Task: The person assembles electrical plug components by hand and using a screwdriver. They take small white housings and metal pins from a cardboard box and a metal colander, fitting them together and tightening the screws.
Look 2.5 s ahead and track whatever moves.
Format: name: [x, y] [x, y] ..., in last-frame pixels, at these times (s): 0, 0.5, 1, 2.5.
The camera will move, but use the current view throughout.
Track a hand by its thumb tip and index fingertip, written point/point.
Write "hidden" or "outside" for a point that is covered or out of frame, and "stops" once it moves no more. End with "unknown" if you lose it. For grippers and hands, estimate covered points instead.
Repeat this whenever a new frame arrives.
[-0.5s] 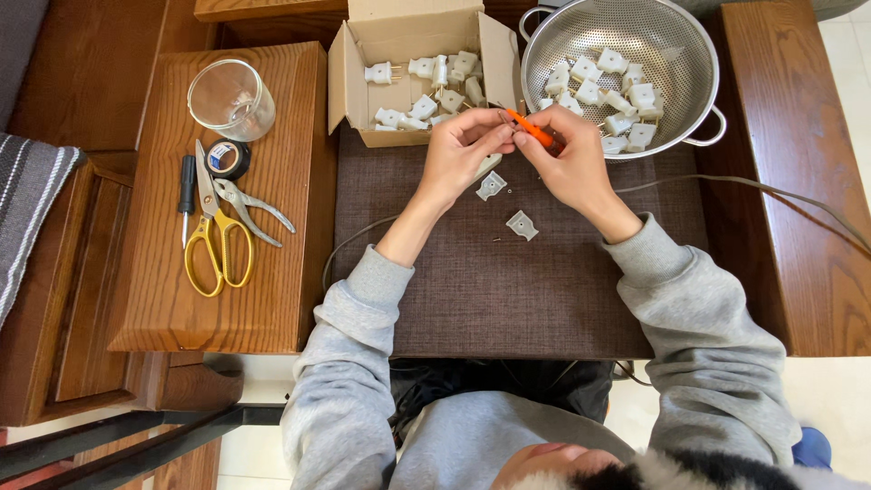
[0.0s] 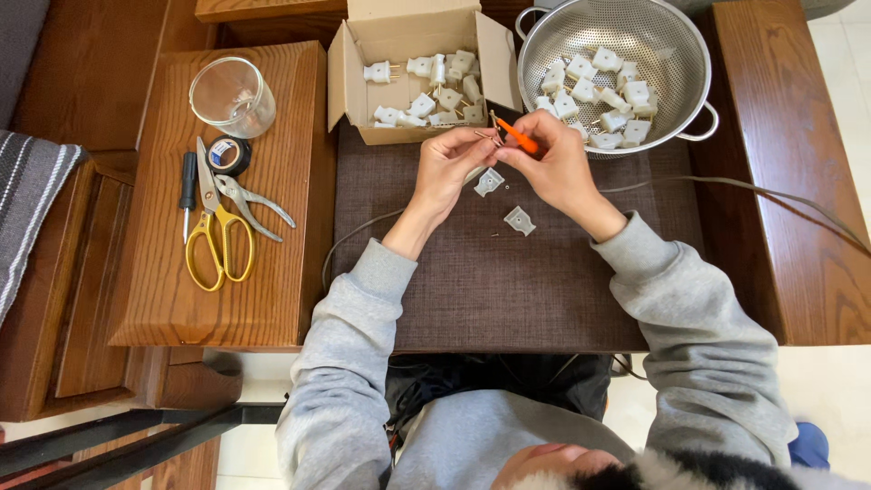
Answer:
orange screwdriver: [519, 136] [528, 142] [535, 154] [528, 148]
brass plug pin: [494, 122] [505, 131] [482, 139] [491, 159]
grey electrical cord: [661, 180] [661, 190] [671, 197] [660, 200]
left hand: [490, 140]/[492, 128] [503, 151]/[504, 140] [480, 154]/[480, 144] [492, 179]/[492, 172]
right hand: [498, 153]/[512, 133] [505, 161]/[520, 146] [546, 172]/[548, 161] [537, 167]/[540, 169]

